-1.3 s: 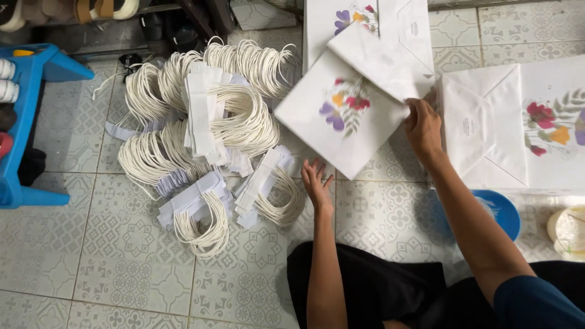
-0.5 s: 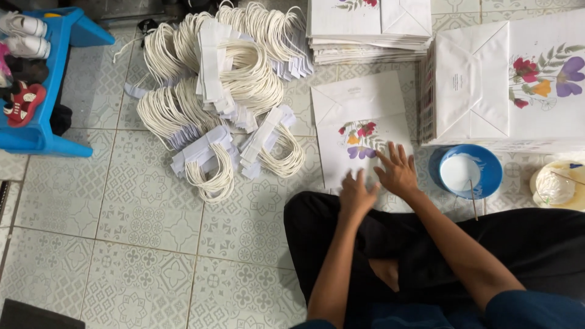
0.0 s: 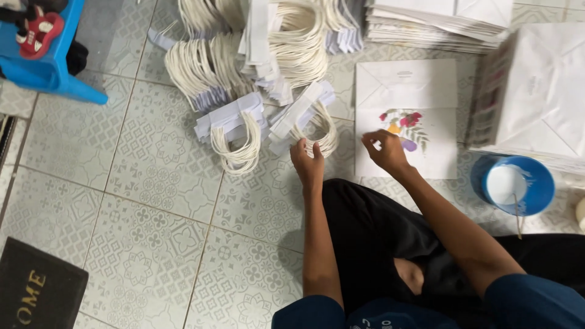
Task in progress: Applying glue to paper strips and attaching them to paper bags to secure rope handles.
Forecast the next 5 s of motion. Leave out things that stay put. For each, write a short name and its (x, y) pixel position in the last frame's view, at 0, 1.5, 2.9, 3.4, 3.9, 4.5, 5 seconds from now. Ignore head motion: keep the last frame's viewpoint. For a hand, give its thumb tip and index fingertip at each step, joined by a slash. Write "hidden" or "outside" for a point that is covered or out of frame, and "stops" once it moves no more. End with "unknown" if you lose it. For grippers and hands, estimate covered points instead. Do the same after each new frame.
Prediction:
rope handle with paper strip: hidden hidden (457, 172) (463, 173) (458, 170) (466, 156) (473, 143)
thin glue stick: (517, 216) (517, 216) (517, 216) (517, 216) (532, 194) (551, 179) (546, 186)
left hand: (318, 145)/(308, 141) (309, 140)/(301, 136) (412, 154)/(409, 142) (448, 175)/(459, 167) (439, 167)/(453, 167) (446, 156)/(455, 152) (457, 145)/(453, 141)
right hand: (364, 141)/(363, 138) (323, 119)/(326, 115) (454, 176)/(457, 173) (484, 200)/(488, 195) (521, 200)/(536, 199) (561, 196)/(559, 186) (565, 197)/(557, 191)

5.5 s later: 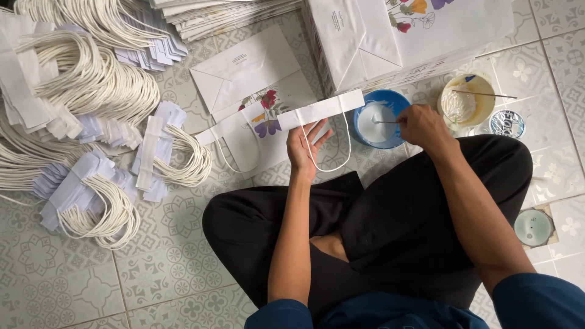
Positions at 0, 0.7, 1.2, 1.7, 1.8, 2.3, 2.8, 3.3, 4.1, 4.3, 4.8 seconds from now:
rope handle with paper strip: (321, 111) (323, 114) (325, 117) (326, 116) (330, 116) (342, 113) (341, 114) (337, 112) (344, 114) stops
thin glue stick: (389, 122) (389, 116) (389, 113) (404, 104) (403, 99) (351, 117) (350, 117) (359, 112) (346, 117) (345, 118) (353, 115)
left hand: (301, 121)/(305, 122) (304, 128)/(305, 117) (307, 131)/(303, 120) (307, 132)/(309, 121) (312, 130)/(315, 119) (324, 129)/(318, 115) (323, 128)/(317, 114) (318, 129)/(311, 114) (326, 129)/(320, 114) stops
right hand: (406, 124)/(400, 121) (405, 118)/(402, 115) (407, 115)/(403, 113) (417, 110)/(423, 106) (416, 107)/(419, 104) (363, 120)/(362, 115) (366, 120)/(367, 116) (374, 114)/(373, 111) (360, 118)/(359, 117) (357, 120)/(357, 119) (368, 115)/(367, 114)

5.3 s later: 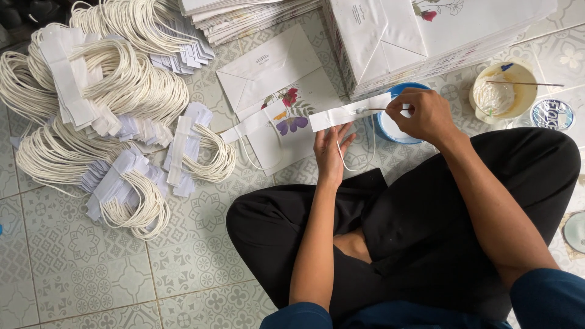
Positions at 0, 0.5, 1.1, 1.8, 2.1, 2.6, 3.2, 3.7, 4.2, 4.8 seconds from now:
white floral paper bag: (280, 99) (280, 99) (280, 99) (280, 99) (280, 99) (277, 101) (271, 106) (265, 98) (260, 100) (271, 101)
rope handle with paper strip: (351, 113) (348, 113) (331, 109) (308, 74) (309, 78) (314, 73) (315, 70) (310, 135) (302, 147) (318, 135)
rope handle with paper strip: (252, 122) (252, 122) (252, 122) (252, 122) (252, 122) (252, 122) (252, 122) (260, 108) (258, 107) (270, 109)
thin glue stick: (378, 110) (392, 105) (413, 118) (441, 124) stops
left hand: (333, 127)/(326, 113) (330, 128)/(324, 114) (315, 128)/(315, 120) (295, 148)/(294, 134) (301, 162)/(287, 134) (306, 162)/(290, 136) (298, 166)/(282, 149) (275, 128)/(273, 135) (270, 128)/(267, 134) (285, 131)/(281, 143)
right hand: (395, 109)/(393, 110) (410, 107)/(408, 107) (415, 112)/(413, 101) (339, 88)/(335, 90) (339, 93)/(334, 94) (343, 87)/(339, 90) (345, 89)/(337, 90) (333, 152)/(327, 150) (308, 181)/(310, 179) (312, 164)/(311, 163)

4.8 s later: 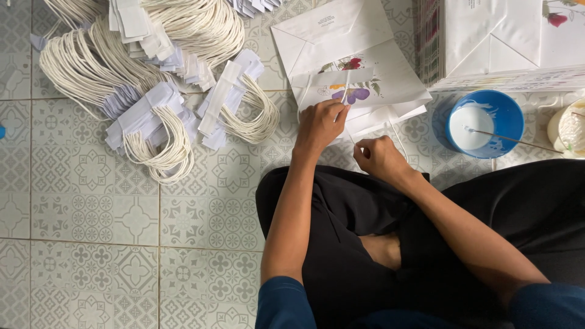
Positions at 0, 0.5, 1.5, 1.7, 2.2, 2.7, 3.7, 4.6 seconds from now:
rope handle with paper strip: (377, 121) (368, 130) (371, 147) (371, 147) (400, 154) stops
rope handle with paper strip: (332, 80) (330, 84) (338, 90) (338, 90) (340, 82) (342, 81) (366, 84) (361, 74)
left hand: (345, 108)/(337, 119) (346, 117)/(337, 126) (351, 133)/(348, 126) (347, 133)/(349, 124) (334, 129)/(342, 112) (336, 128)/(332, 125) (326, 128)/(354, 132) (347, 86)/(373, 74)
right hand: (359, 150)/(357, 149) (383, 144)/(388, 137) (396, 141)/(396, 139) (395, 142)/(396, 139) (337, 157)/(332, 137) (339, 156)/(339, 134) (412, 118)/(400, 120) (515, 92)/(509, 87)

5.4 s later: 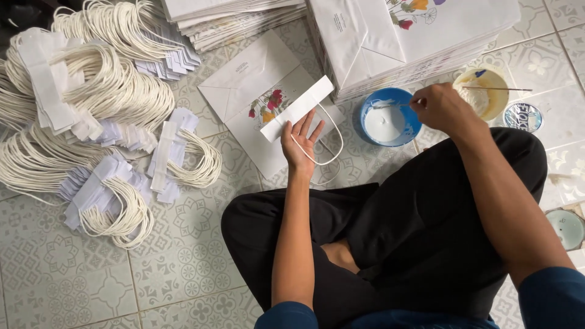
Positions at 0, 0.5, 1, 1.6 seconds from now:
rope handle with paper strip: (297, 110) (301, 110) (307, 116) (310, 125)
thin glue stick: (402, 104) (406, 107) (416, 100) (327, 119)
left hand: (288, 123)/(301, 109) (286, 125)/(299, 108) (290, 128)/(290, 111) (289, 136)/(300, 124)
right hand: (419, 108)/(412, 102) (433, 109)/(424, 104) (436, 104)/(445, 100) (351, 117)/(355, 113)

